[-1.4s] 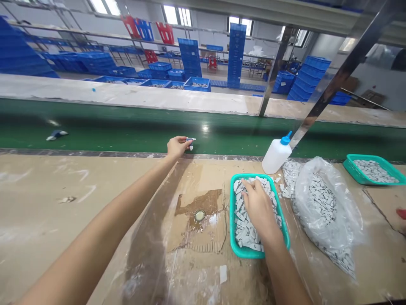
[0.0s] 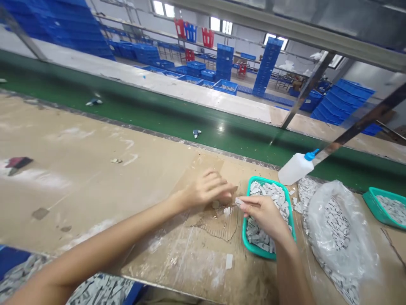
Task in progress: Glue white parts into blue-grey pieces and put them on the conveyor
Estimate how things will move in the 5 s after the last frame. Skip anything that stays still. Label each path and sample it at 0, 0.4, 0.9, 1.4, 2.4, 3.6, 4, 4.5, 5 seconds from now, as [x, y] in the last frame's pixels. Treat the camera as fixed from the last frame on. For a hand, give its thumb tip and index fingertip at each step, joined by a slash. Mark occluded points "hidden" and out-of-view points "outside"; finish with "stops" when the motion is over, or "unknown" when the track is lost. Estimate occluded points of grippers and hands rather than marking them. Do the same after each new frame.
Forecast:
blue-grey piece with white tips: hidden [274, 155] [274, 155] [274, 155] [274, 155] [274, 155] [241, 141] [212, 153] [205, 183]
small white plastic part: [239, 202] [222, 199] [217, 202] [216, 201] [213, 203] [216, 199] [217, 198] [217, 199] [226, 187]
left hand: [228, 193]/[233, 187] [196, 164]/[201, 163] [201, 171]/[207, 172] [201, 171]/[207, 173] [202, 172]/[207, 173] [227, 148]/[231, 147] [242, 145]/[239, 140] [209, 156]/[211, 147] [214, 191]/[218, 175]
right hand: [238, 205]/[233, 200] [222, 201]/[221, 195] [218, 206]/[218, 204] [218, 206]/[217, 206] [214, 208]/[214, 210] [218, 202]/[214, 210] [220, 202]/[217, 208] [221, 202]/[214, 201] [232, 194]/[226, 188]

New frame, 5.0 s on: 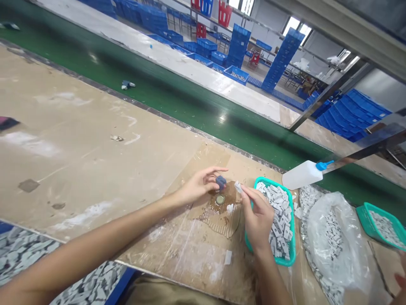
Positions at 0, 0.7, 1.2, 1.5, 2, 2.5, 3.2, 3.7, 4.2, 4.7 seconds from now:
blue-grey piece with white tips: [221, 181] [216, 188] [220, 188] [220, 188] [221, 187] [222, 178] [229, 131] [143, 119] stops
small white plastic part: [238, 186] [225, 189] [224, 188] [223, 189] [225, 185] [219, 172] hidden hidden hidden hidden
left hand: [223, 187]/[227, 171] [222, 195]/[223, 185] [222, 198]/[221, 185] [222, 198]/[221, 185] [224, 190]/[226, 184] [217, 179]/[219, 172] [224, 136]/[222, 127] [260, 187]/[258, 188] [256, 191]/[255, 194] [251, 145]/[251, 137]
right hand: [244, 195]/[238, 188] [235, 201]/[225, 191] [235, 200]/[224, 191] [232, 201]/[221, 191] [240, 193]/[236, 183] [253, 191]/[246, 184] [266, 196]/[263, 186] [270, 193]/[266, 185] [259, 203]/[256, 196] [273, 191]/[269, 184]

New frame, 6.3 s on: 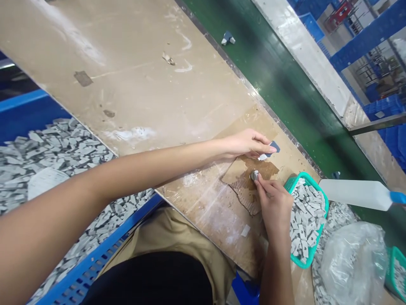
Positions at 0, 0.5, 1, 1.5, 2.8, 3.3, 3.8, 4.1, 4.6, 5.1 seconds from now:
blue-grey piece with white tips: hidden [269, 147] [270, 170] [271, 175] [241, 159] [259, 96] [247, 80] stops
blue-grey piece with white tips: [336, 175] [336, 175] [336, 175] [336, 175] [336, 175] [336, 175] [381, 150] [396, 157] [341, 170] [287, 141]
small white plastic part: [256, 175] [263, 173] [286, 176] [281, 172] [272, 161] [285, 104] hidden hidden hidden hidden
small white plastic part: hidden hidden hidden hidden hidden hidden hidden hidden [317, 195] [273, 178]
right hand: [258, 179]/[253, 179] [265, 181]/[262, 175] [290, 187]/[291, 175] [285, 187]/[284, 173] [326, 202]/[324, 189] [293, 191]/[293, 186] [298, 197]/[292, 190] [302, 195]/[297, 185] [312, 195]/[315, 186] [277, 182]/[279, 170]

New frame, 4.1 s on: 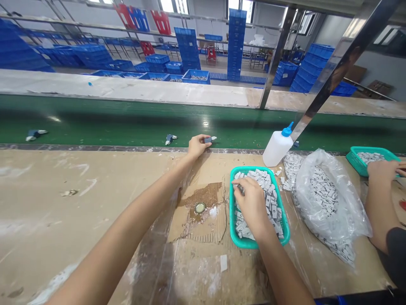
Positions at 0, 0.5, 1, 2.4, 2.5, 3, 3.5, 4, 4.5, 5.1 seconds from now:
blue-grey piece with white tips: [209, 140] [179, 182] [154, 187] [167, 186] [168, 186] [183, 178] [203, 195] [211, 196] [214, 195] [198, 188]
small white plastic part: hidden [237, 182] [196, 203] [193, 210] [192, 210] [192, 210] [196, 198] [192, 201] [191, 201] [185, 183]
left hand: [214, 143]/[211, 139] [190, 180]/[188, 177] [176, 182]/[179, 180] [174, 187]/[178, 184] [173, 187]/[179, 184] [177, 185]/[182, 183] [194, 208]/[193, 199] [193, 209]/[197, 203] [195, 206]/[201, 200] [182, 192]/[186, 184]
right hand: [240, 187]/[231, 184] [231, 188]/[235, 176] [196, 206]/[200, 192] [194, 214]/[197, 212] [194, 214]/[197, 212] [194, 213]/[196, 210] [201, 202]/[196, 194] [204, 203]/[188, 199] [203, 204]/[184, 201] [248, 176]/[251, 160]

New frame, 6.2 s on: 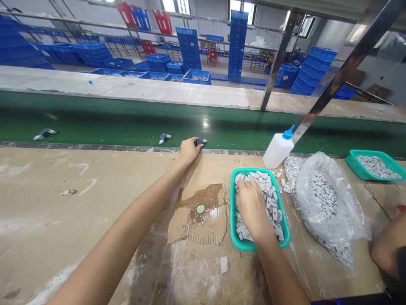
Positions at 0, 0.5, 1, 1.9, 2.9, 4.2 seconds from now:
blue-grey piece with white tips: [200, 142] [174, 180] [148, 197] [149, 202] [180, 210] [190, 194]
small white plastic part: hidden [230, 184] [199, 206] [195, 209] [193, 203] [182, 188]
left hand: [204, 145]/[203, 141] [194, 179]/[191, 168] [184, 195]/[187, 177] [183, 195]/[188, 181] [194, 217]/[194, 204] [186, 195]/[192, 188]
right hand: [245, 192]/[236, 192] [228, 190]/[229, 173] [201, 209]/[199, 203] [197, 215]/[196, 213] [204, 206]/[191, 199] [232, 190]/[227, 182]

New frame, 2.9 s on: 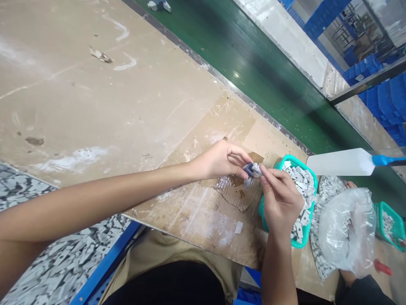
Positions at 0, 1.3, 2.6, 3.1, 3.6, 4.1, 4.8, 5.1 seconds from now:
blue-grey piece with white tips: [250, 170] [258, 159] [190, 16] stops
blue-grey piece with white tips: hidden [288, 119] [288, 119] [288, 119] [288, 119] [288, 119] [288, 119] [256, 97]
small white plastic part: [256, 169] [246, 143] hidden hidden hidden hidden hidden hidden
small white plastic part: hidden hidden [290, 176] [252, 172] [239, 169] [237, 170] [247, 166] [246, 166]
left hand: [250, 182]/[252, 168] [246, 154]/[252, 150] [287, 168]/[277, 161] [257, 164]/[255, 159] [233, 121]/[232, 127] [234, 126]/[234, 130] [267, 104]/[268, 89] [270, 103]/[268, 96]
right hand: [264, 178]/[262, 166] [297, 181]/[290, 168] [301, 184]/[289, 176] [251, 177]/[247, 172] [241, 177]/[238, 173] [240, 176]/[234, 177] [247, 176]/[248, 166] [246, 174]/[246, 165]

